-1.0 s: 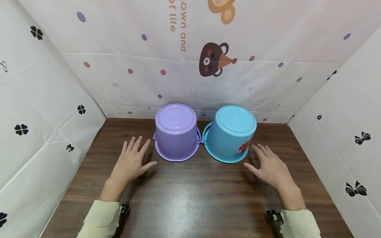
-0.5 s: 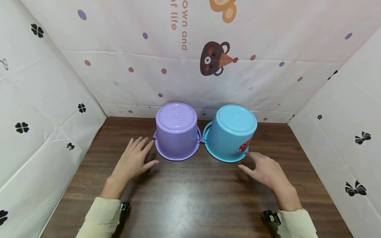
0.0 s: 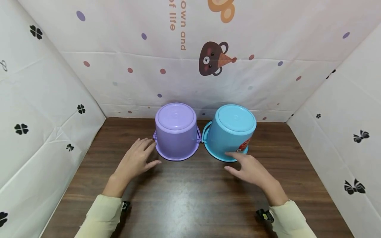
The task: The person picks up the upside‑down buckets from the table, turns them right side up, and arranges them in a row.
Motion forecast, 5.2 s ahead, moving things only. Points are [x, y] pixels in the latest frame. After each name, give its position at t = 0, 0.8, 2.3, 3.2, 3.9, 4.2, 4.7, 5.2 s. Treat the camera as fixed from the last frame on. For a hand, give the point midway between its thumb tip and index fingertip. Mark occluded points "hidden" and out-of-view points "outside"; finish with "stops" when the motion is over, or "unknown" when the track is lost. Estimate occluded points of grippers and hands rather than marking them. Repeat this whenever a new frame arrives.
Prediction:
right hand: [227, 162] [205, 154] [196, 155] [194, 155] [194, 154] [196, 155] [198, 153] [199, 151]

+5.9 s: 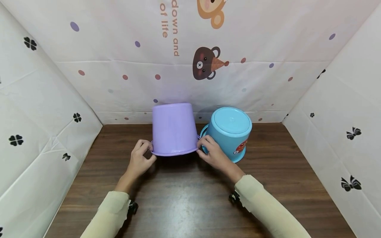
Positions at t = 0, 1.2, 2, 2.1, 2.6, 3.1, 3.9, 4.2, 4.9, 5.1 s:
left hand: [152, 153] [145, 144] [145, 133] [145, 132] [143, 128] [143, 127] [144, 120] [143, 118] [143, 121] [143, 121]
right hand: [198, 150] [206, 140] [208, 135] [209, 134] [208, 127] [207, 120] [202, 118] [199, 117] [194, 120] [194, 120]

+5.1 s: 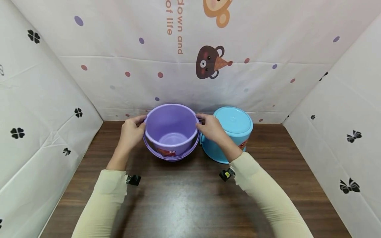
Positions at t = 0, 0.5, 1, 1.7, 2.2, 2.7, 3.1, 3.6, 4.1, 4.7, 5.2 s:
left hand: [145, 119] [146, 122] [147, 128] [147, 126] [147, 122] [147, 120] [147, 120] [146, 118] [157, 121] [181, 136] [196, 151]
right hand: [196, 119] [195, 123] [195, 128] [194, 126] [193, 122] unknown

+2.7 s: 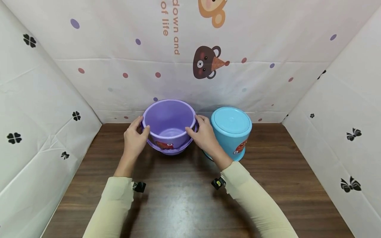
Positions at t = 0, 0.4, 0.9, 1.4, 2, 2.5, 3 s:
left hand: [145, 122] [145, 121] [144, 119] [154, 122] [178, 136] [194, 151] [207, 157]

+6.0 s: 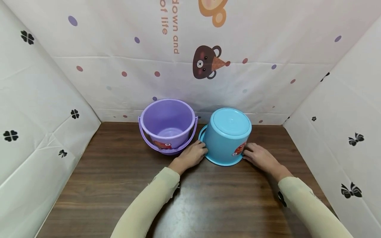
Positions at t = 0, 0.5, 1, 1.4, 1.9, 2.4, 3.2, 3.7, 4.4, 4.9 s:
blue plastic bucket: [227, 137] [227, 136] [227, 135] [229, 133] [227, 133] [227, 132] [229, 129] [230, 126] [233, 128] [233, 130]
left hand: [205, 155] [204, 156] [204, 155] [203, 154] [203, 154] [203, 154] [206, 151] [208, 149] [211, 139] [209, 130]
right hand: [244, 157] [244, 158] [246, 157] [249, 156] [250, 155] [252, 155] [258, 151] [260, 147] [266, 141] [268, 133]

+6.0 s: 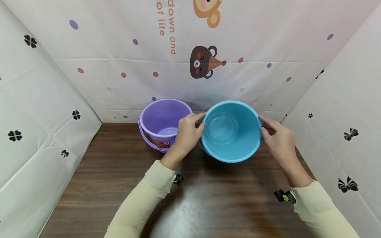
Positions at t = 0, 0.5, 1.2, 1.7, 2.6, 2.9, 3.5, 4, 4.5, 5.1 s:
left hand: [207, 118] [209, 118] [209, 121] [208, 118] [208, 130] [209, 130] [209, 124] [208, 119] stops
right hand: [263, 122] [262, 122] [259, 120] [256, 121] [261, 133] [260, 133] [258, 127] [257, 123] stops

